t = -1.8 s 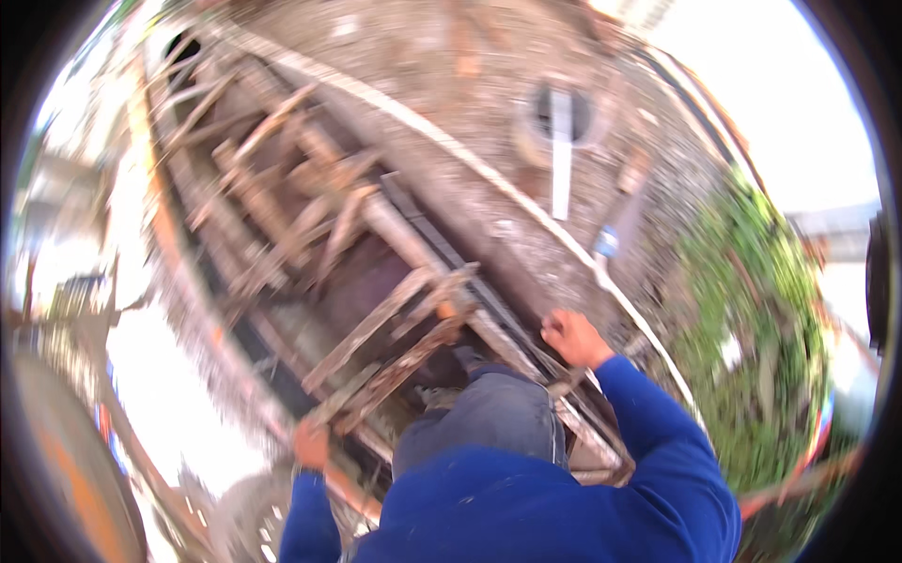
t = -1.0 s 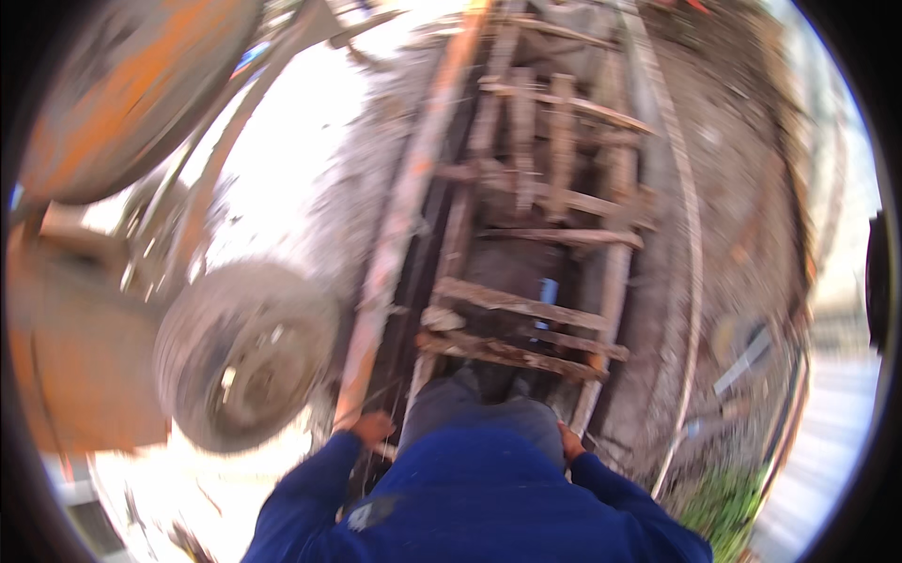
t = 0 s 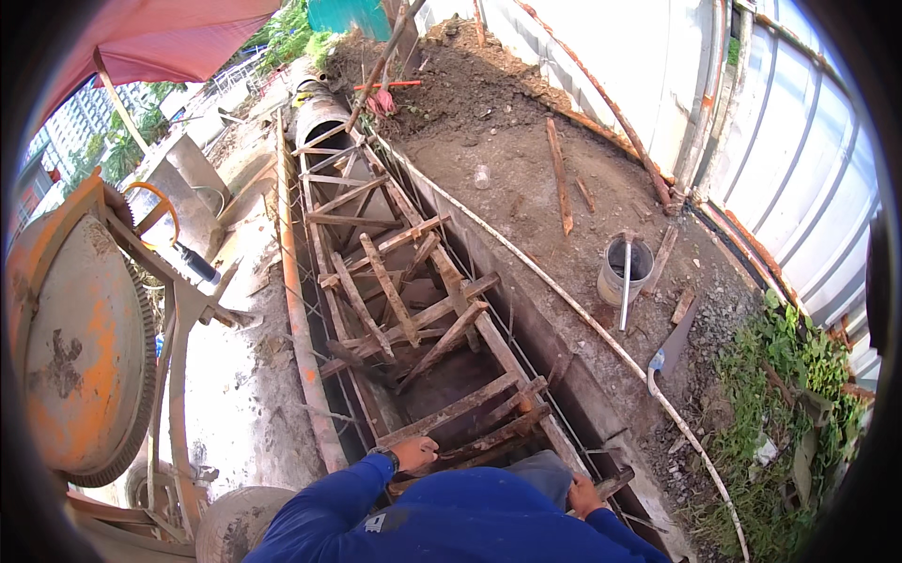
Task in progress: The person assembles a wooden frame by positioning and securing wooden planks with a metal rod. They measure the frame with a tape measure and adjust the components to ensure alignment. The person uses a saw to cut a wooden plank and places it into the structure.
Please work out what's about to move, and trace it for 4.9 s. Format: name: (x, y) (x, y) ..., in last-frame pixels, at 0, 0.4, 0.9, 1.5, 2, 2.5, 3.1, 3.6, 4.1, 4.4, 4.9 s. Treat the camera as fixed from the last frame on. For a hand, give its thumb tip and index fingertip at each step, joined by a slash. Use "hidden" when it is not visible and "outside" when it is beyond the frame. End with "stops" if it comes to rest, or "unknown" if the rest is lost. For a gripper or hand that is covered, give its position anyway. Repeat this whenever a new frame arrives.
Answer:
yellow and black tape measure: hidden hidden hidden hidden hidden hidden (554, 539) (600, 502) (438, 496) (474, 491) (506, 483)
left hand: (435, 457)/(434, 448) (417, 471)/(415, 463) (400, 481)/(398, 479) (402, 470)/(404, 461) (386, 480)/(389, 469) (391, 475)/(393, 465) (401, 468)/(406, 458) (429, 469)/(434, 464) (440, 475)/(453, 478) (477, 497)/(476, 474) (495, 482)/(494, 477)
right hand: (562, 479)/(560, 479) (561, 491)/(564, 487) (554, 494)/(557, 490) (539, 507)/(539, 504) (524, 515)/(526, 513) (557, 526)/(555, 533) (591, 542)/(588, 548) (602, 515)/(600, 523) (474, 517)/(478, 522) (486, 477)/(476, 485) (499, 492)/(492, 468)

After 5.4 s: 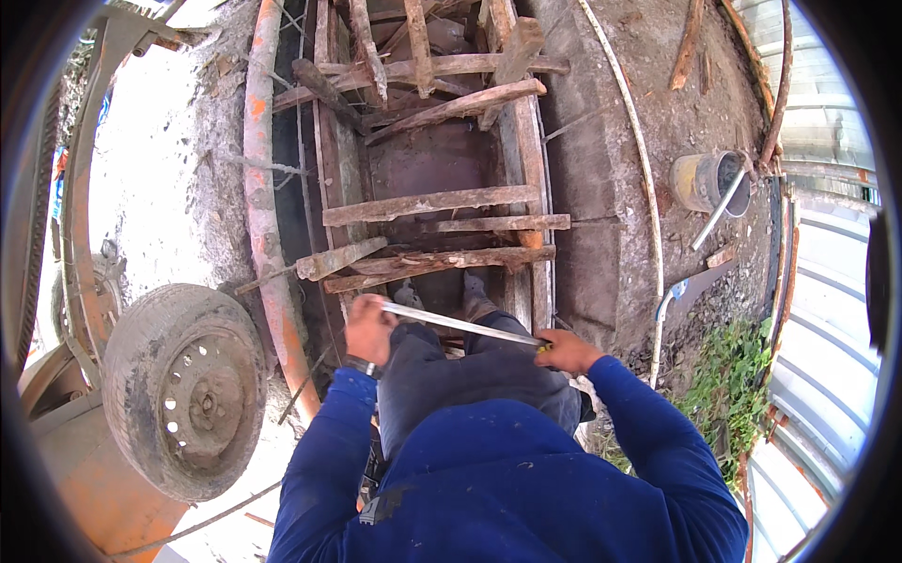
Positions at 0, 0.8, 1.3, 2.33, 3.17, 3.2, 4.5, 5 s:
yellow and black tape measure: (545, 348) (586, 398) (570, 429) (534, 366) (530, 353) (529, 352) (524, 339) (523, 338)
left hand: (379, 300)/(379, 301) (423, 296)/(423, 296) (416, 277)/(420, 273) (411, 251)/(416, 248) (404, 252)/(411, 248) stops
right hand: (533, 359)/(536, 344) (580, 392)/(591, 404) (585, 426)/(590, 435) (553, 364)/(555, 376) (546, 345)/(548, 358) (545, 344)/(548, 357) (539, 329)/(539, 342) (538, 328)/(537, 343)

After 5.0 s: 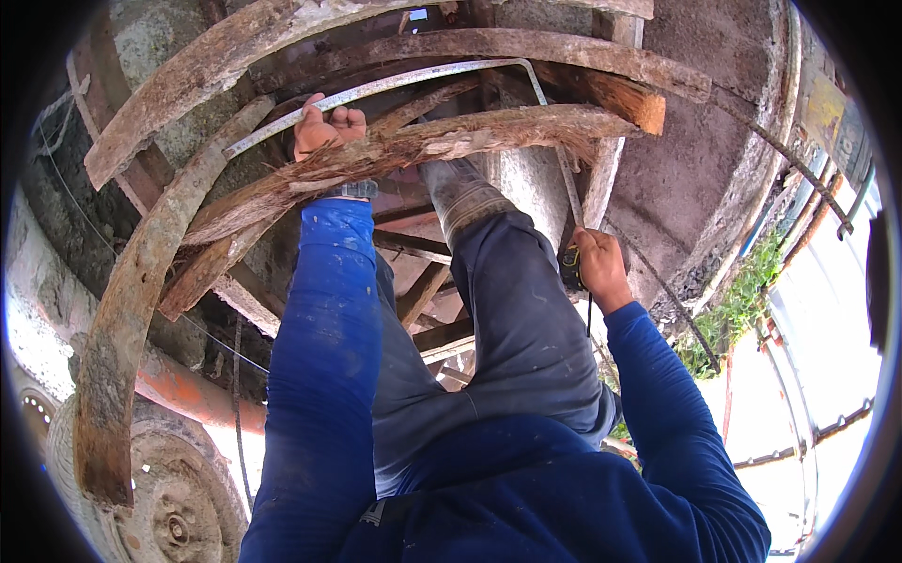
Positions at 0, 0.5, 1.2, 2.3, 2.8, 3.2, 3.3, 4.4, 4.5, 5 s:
yellow and black tape measure: (571, 266) (569, 265) (567, 264) (612, 364) (586, 351) (586, 336) (592, 315) (598, 223) (604, 218) (413, 47)
left hand: (302, 112)/(313, 96) (297, 111)/(314, 98) (300, 113)/(314, 98) (459, 215)/(469, 220) (506, 286)/(507, 267) (412, 149)/(412, 143) (411, 150)/(420, 142) (393, 180)/(409, 167) (402, 203)/(412, 192) (178, 304)/(186, 295)
right hand: (579, 230)/(574, 249) (578, 229)/(571, 245) (576, 226)/(570, 246) (604, 333)/(606, 339) (586, 328)/(576, 330) (594, 307)/(577, 316) (596, 284)/(585, 292) (558, 171)/(571, 188) (565, 163)/(579, 180) (358, 22)/(411, 26)

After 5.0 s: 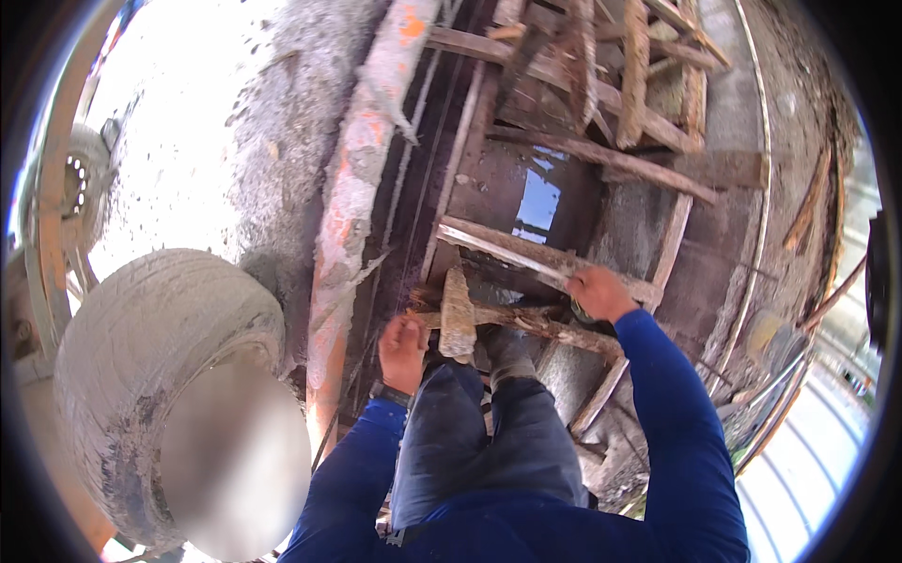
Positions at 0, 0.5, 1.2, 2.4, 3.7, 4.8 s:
yellow and black tape measure: (578, 300) (555, 283) (507, 259) (411, 249) (397, 251) (395, 248)
left hand: (416, 323)/(423, 323) (435, 231)/(429, 234) (536, 213)/(537, 231) (441, 231)/(426, 227) (423, 234)/(411, 236) (420, 231)/(410, 234)
right hand: (570, 282)/(579, 290) (551, 269)/(554, 277) (526, 226)/(508, 216) (630, 288)/(617, 291) (637, 293)/(632, 296) (627, 292)/(629, 288)

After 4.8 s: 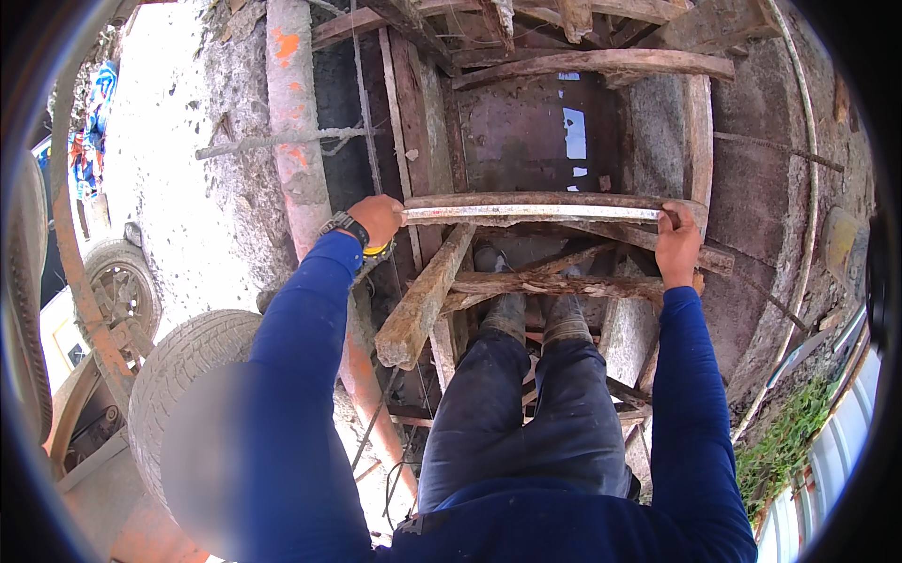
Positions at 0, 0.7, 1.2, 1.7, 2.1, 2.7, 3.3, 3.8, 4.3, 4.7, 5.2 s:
yellow and black tape measure: (376, 246) (373, 247) (372, 248) (369, 252) (348, 264) (329, 277) (286, 294) (295, 288) (311, 279) (357, 262) (388, 255)
left hand: (403, 217)/(398, 223) (400, 217)/(394, 223) (400, 217)/(394, 224) (398, 222)/(391, 227) (387, 248)/(379, 254) (364, 257)/(350, 268) (316, 270)/(307, 273) (323, 260)/(314, 262) (357, 249)/(345, 246) (385, 232)/(377, 231) (410, 230)/(400, 228)
right hand: (664, 214)/(666, 209) (661, 214)/(662, 210) (657, 214)/(657, 209) (660, 223)/(661, 219) (611, 266)/(616, 247) (528, 271)/(523, 265) (571, 258)/(559, 243) (566, 255)/(556, 245) (563, 255)/(558, 251) (560, 249)/(557, 244) (549, 246)/(552, 242)

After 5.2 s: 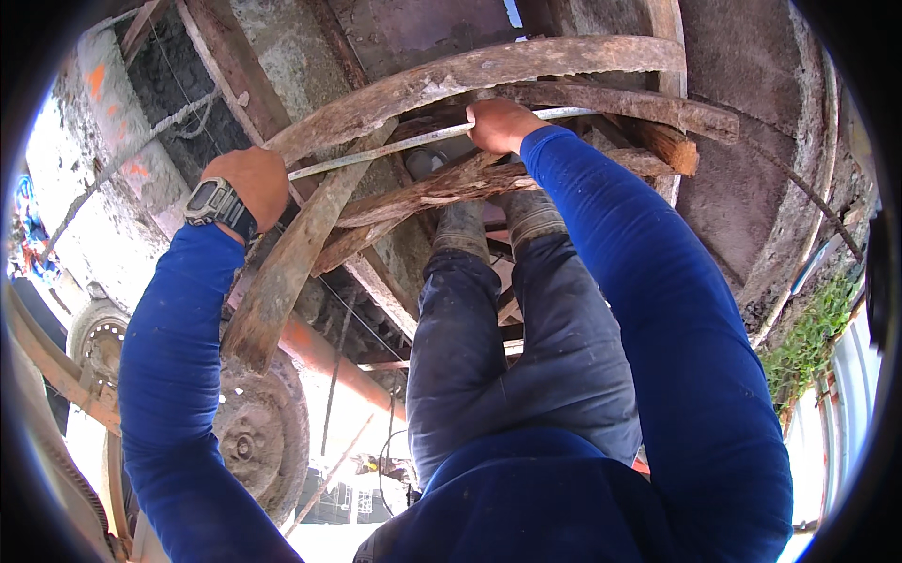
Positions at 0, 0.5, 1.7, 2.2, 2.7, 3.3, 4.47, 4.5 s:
yellow and black tape measure: (262, 217) (279, 208) (283, 196) (279, 199) (274, 196) (234, 207) (245, 216) (246, 216)
left hand: (264, 183)/(258, 184) (276, 178)/(270, 176) (287, 171)/(282, 171) (284, 172)/(279, 170) (281, 166)/(274, 164) (250, 159)/(244, 157) (261, 174)/(252, 174) (261, 173)/(252, 174)
right hand: (473, 131)/(479, 125) (471, 133)/(473, 128) (471, 134)/(472, 130) (471, 132)/(473, 127) (468, 132)/(468, 127) (456, 135)/(460, 127) (464, 150)/(469, 128) (465, 149)/(469, 127)

